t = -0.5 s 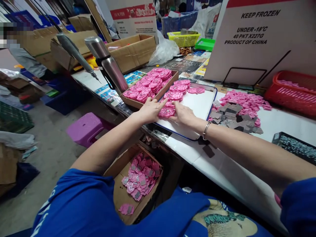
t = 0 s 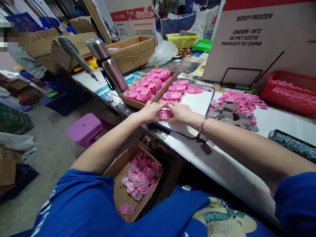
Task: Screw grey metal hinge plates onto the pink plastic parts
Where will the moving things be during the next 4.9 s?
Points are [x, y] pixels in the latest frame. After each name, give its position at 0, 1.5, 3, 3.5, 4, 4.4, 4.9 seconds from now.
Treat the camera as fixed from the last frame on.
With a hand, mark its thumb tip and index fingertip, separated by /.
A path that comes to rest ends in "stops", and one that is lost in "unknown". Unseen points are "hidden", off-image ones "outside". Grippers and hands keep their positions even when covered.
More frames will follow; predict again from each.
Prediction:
pink plastic shell: hidden [242, 169] [225, 162] [233, 159] stops
pink plastic shell: hidden hidden [277, 178] [288, 190] stops
pink plastic shell: [165, 115] [288, 179] outside stops
left hand: [159, 118]/[168, 102] [256, 190]/[245, 146] [236, 183]/[254, 149] [248, 173]/[272, 153] [230, 123]/[227, 120] [228, 123]/[227, 120] [228, 112]/[228, 113]
right hand: [167, 121]/[169, 108] [276, 184]/[296, 163] [261, 193]/[260, 172] unknown

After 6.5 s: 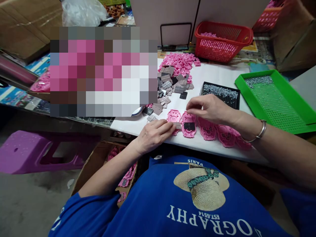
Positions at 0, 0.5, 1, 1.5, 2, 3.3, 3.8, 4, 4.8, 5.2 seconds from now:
black hinge plate: hidden [183, 94] [189, 93] [216, 126] [208, 130] [211, 130] stops
grey hinge plate: hidden hidden hidden hidden [182, 81] [235, 114] [241, 126] [243, 133] [234, 135] [230, 136]
dark grey hinge plate: hidden hidden hidden hidden [177, 88] [185, 86] [188, 86] [189, 91] [239, 122] [211, 114]
left hand: [171, 131]/[177, 128] [167, 101]/[172, 97] [174, 92]/[177, 90] [174, 92]/[177, 87] [174, 92]/[177, 87] [189, 92]/[184, 94] [197, 90]/[189, 92] [197, 96]/[189, 96] [263, 132]/[246, 129] [225, 121]/[213, 118]
right hand: [187, 111]/[187, 112] [186, 96]/[179, 96] [189, 93]/[183, 88] [220, 126]/[211, 119] [209, 134]/[211, 129] [234, 111]/[229, 109] [243, 126]/[235, 120] [247, 131]/[239, 134] [253, 129]/[247, 121] [232, 134]/[229, 134]

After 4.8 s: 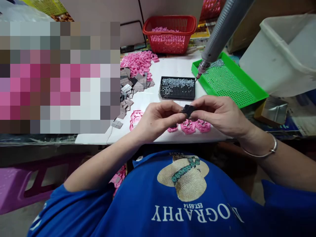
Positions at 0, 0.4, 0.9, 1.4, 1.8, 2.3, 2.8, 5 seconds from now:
dark grey hinge plate: [188, 110] [164, 109] [179, 110] [207, 110] [201, 123] [204, 124] stops
grey electric screwdriver: [223, 28] [223, 28] [223, 28] [223, 28] [223, 28] [223, 28] outside hidden
left hand: [190, 117]/[183, 117] [165, 114]/[159, 113] [180, 113]/[178, 114] [201, 108]/[197, 110] [194, 130]/[198, 127] [199, 135]/[205, 132] [206, 127]/[205, 124] [210, 125]/[208, 124]
right hand: [191, 115]/[187, 109] [190, 122]/[188, 123] [193, 115]/[191, 115] [210, 109]/[204, 106] [202, 118]/[199, 118] unknown

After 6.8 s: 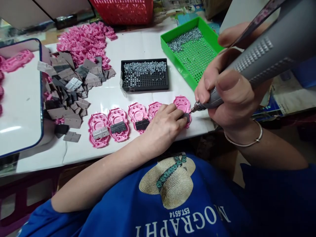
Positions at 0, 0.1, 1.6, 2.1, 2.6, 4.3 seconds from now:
grey electric screwdriver: [267, 56] [267, 56] hidden outside outside outside
white plastic tub: [242, 20] [242, 20] [242, 20] [242, 20] [242, 20] outside
right hand: [211, 78]/[218, 65] [210, 76]/[219, 53] unknown

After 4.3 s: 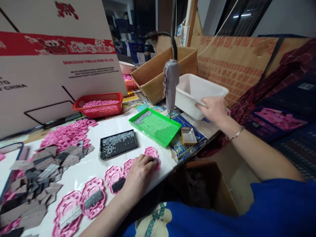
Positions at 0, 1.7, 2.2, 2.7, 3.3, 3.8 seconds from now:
grey electric screwdriver: [171, 84] [171, 84] [171, 84] [171, 84] [178, 90] [184, 91]
white plastic tub: [199, 95] [210, 92] [198, 100] stops
right hand: [196, 105]/[202, 109] [208, 94]/[211, 90] [174, 98]/[159, 90] unknown

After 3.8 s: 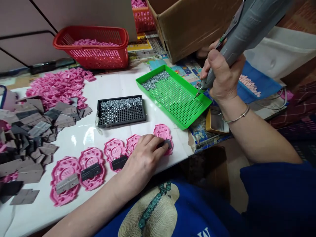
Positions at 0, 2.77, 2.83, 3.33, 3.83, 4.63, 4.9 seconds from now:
grey electric screwdriver: [244, 34] [212, 91] [217, 85] [243, 30] [239, 34] [224, 92] [220, 101]
left hand: [162, 151]/[170, 147] [158, 148]/[164, 147] [160, 149]/[165, 148] [163, 149]/[170, 147] [163, 149]/[170, 147] [169, 180]/[173, 166] [167, 175]/[173, 159]
right hand: [209, 51]/[209, 52] [157, 155]/[161, 123] [165, 144]/[166, 113] [209, 49]/[219, 45] [205, 55]/[213, 55] unknown

